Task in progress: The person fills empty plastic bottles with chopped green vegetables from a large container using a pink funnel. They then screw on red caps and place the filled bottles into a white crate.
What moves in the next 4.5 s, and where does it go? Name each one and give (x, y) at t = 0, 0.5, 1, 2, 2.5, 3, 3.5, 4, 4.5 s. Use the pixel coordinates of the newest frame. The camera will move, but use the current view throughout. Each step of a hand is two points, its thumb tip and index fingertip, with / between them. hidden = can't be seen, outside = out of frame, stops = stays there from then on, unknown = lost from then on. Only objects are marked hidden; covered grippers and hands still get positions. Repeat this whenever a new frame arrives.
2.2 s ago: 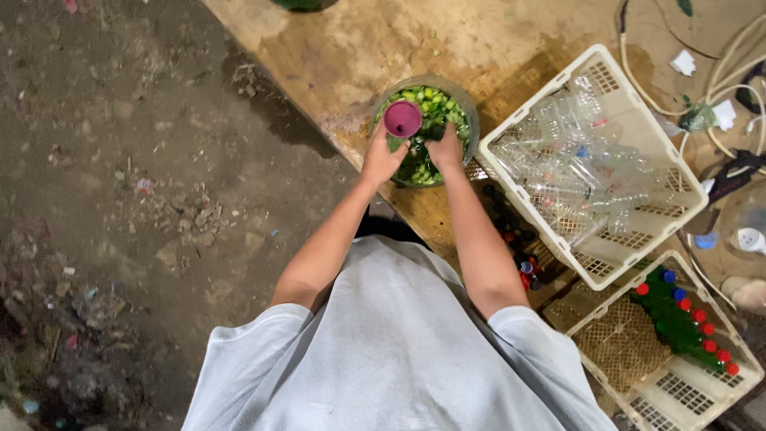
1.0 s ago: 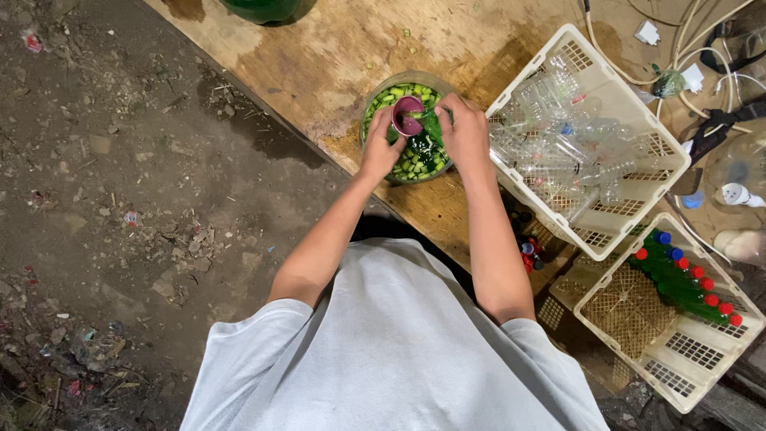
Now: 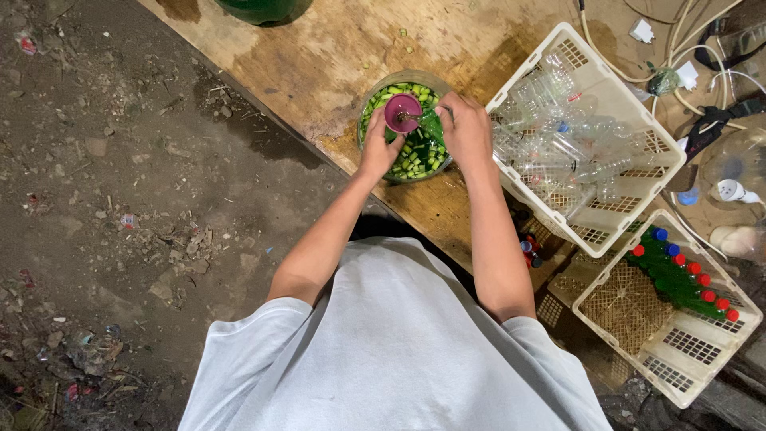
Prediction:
right hand: (438, 107)/(441, 108) (440, 110)/(445, 108) (442, 112)/(445, 111) (445, 114)/(446, 113) (449, 111)/(451, 108) (452, 112)/(450, 110) (455, 114)/(448, 109) stops

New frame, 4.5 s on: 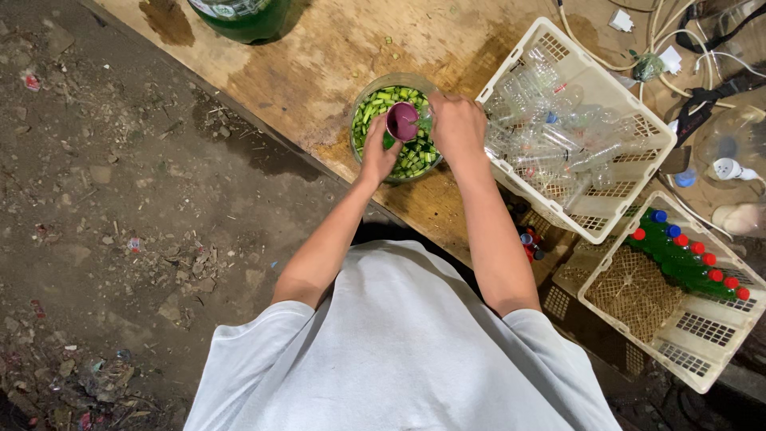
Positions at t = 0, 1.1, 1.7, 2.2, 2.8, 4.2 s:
pink funnel: (402, 121) (403, 121) (396, 121) (397, 122) (407, 121) (433, 107)
clear plastic scoop cup: (426, 120) (425, 118) (432, 133) (426, 138) (414, 125) (414, 125)
right hand: (445, 114)/(435, 107) (442, 114)/(433, 108) (433, 114)/(439, 111) (425, 126)/(438, 117) (419, 122)/(419, 121) (435, 128)/(437, 122)

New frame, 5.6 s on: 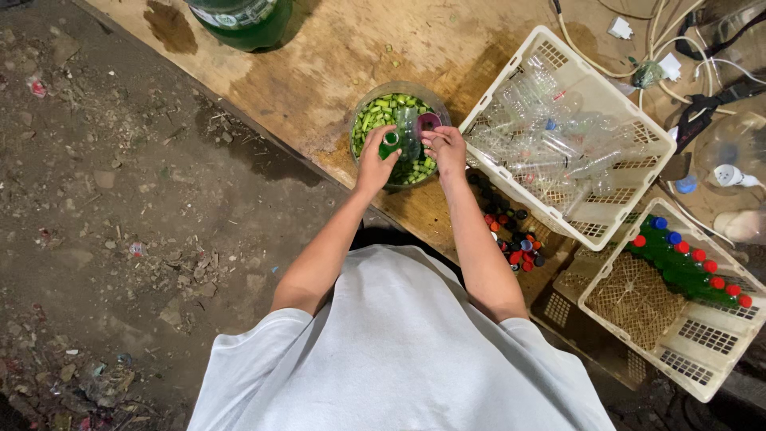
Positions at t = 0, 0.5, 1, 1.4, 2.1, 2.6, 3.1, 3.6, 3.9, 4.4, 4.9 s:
pink funnel: (429, 125) (428, 126) (428, 127) (428, 129) (425, 130) (423, 127) (411, 134) (400, 141) stops
small bottle of green liquid: (389, 146) (391, 146) (390, 147) (390, 150) (390, 149) (399, 142) (425, 134) (447, 141) (460, 149) (480, 179) (496, 233)
left hand: (399, 152)/(395, 127) (399, 154)/(395, 129) (399, 155)/(395, 130) (400, 156)/(395, 132) (400, 155)/(395, 129) (408, 149)/(404, 122) (435, 142)/(433, 113) (458, 149)/(456, 120) (471, 158)/(472, 130) (487, 190)/(493, 165) (494, 244)/(511, 226)
right hand: (435, 135)/(436, 130) (435, 136)/(437, 132) (435, 139)/(436, 135) (434, 140)/(436, 135) (429, 141)/(428, 135) (427, 143)/(423, 139) (440, 144)/(434, 141) (453, 149)/(449, 147) (465, 157)/(461, 152) (480, 187)/(478, 180) (493, 243)/(494, 238)

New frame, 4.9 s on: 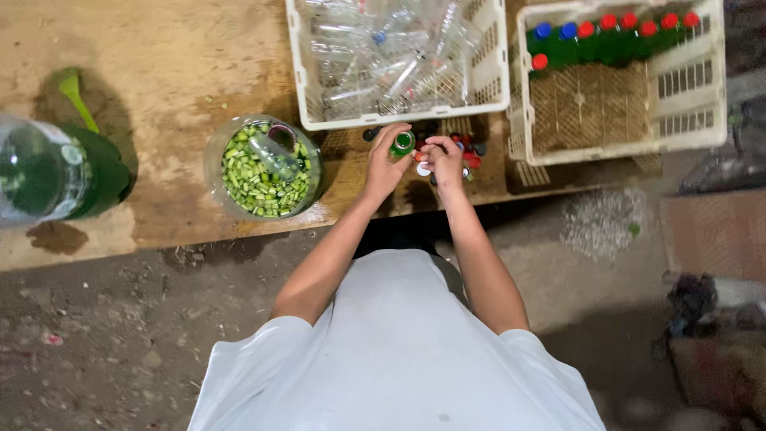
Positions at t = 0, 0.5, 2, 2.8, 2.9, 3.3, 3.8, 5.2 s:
small bottle of green liquid: (402, 145) (438, 155) (452, 143) (450, 138) (454, 138) (456, 131) (451, 127) (452, 124)
red bottle cap: hidden hidden (463, 152) (469, 125) (474, 127) (470, 116) (464, 115) (463, 109)
left hand: (410, 154)/(407, 129) (444, 163)/(447, 140) (459, 151)/(459, 125) (456, 147)/(458, 117) (459, 147)/(461, 115) (465, 136)/(465, 101) (463, 137)/(458, 102) (469, 128)/(459, 109)
right hand: (431, 146)/(428, 141) (477, 164)/(475, 159) (460, 157)/(469, 146) (470, 136)/(467, 116) (476, 134)/(469, 115) (469, 124)/(475, 110) (475, 121)/(463, 109) (455, 110)/(473, 105)

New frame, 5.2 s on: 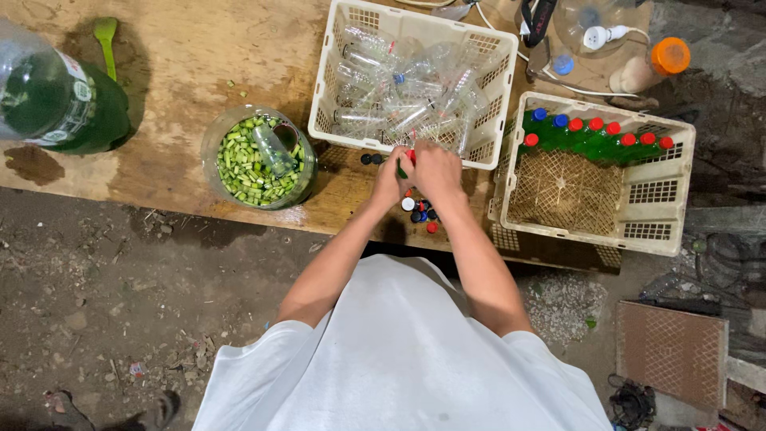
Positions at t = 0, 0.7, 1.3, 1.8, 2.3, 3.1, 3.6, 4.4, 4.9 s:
small bottle of green liquid: (403, 168) (407, 175) (421, 177) (481, 197) (539, 211) (527, 174) (516, 166) (533, 162) (539, 146)
red bottle cap: (410, 156) (414, 161) (432, 168) (495, 190) (554, 208) (544, 167) (527, 157) (540, 150) (547, 136)
left hand: (419, 175)/(412, 155) (426, 183)/(415, 163) (437, 180)/(430, 159) (505, 214)/(507, 177) (573, 228)/(584, 198) (551, 182)/(545, 159) (548, 170)/(529, 145) (557, 167)/(559, 137) (542, 139)/(544, 131)
right hand: (402, 155)/(422, 155) (408, 158)/(422, 161) (430, 160)/(445, 174) (515, 201)/(520, 200) (580, 218)/(597, 204) (571, 163)/(586, 156) (552, 149)/(568, 137) (561, 149)/(581, 134) (557, 129)/(557, 125)

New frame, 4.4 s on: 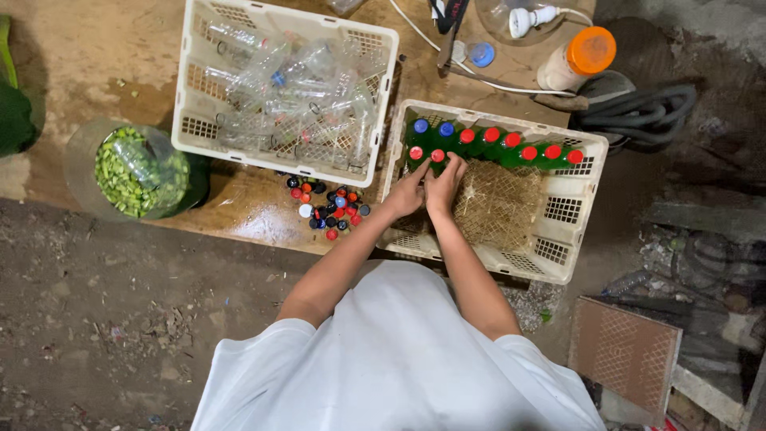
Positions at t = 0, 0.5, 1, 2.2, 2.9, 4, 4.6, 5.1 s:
small bottle of green liquid: (436, 166) (432, 142) stops
red bottle cap: (438, 156) (435, 132) stops
empty clear plastic bottle: (239, 37) (239, 37) (239, 37) (239, 37) (239, 37) (235, 30) (209, 71) (128, 144)
left hand: (422, 189)/(427, 156) (367, 177)/(370, 167) (280, 199)/(281, 192) (241, 123)/(244, 116) (218, 40)/(204, 18) (220, 25)/(194, 7) (190, 76)/(176, 66) (127, 152)/(97, 141)
right hand: (430, 168)/(449, 154) (374, 170)/(372, 165) (279, 194)/(274, 190) (251, 118)/(245, 110) (234, 31)/(228, 17) (242, 50)/(247, 23) (195, 55)/(207, 44) (93, 145)/(92, 132)

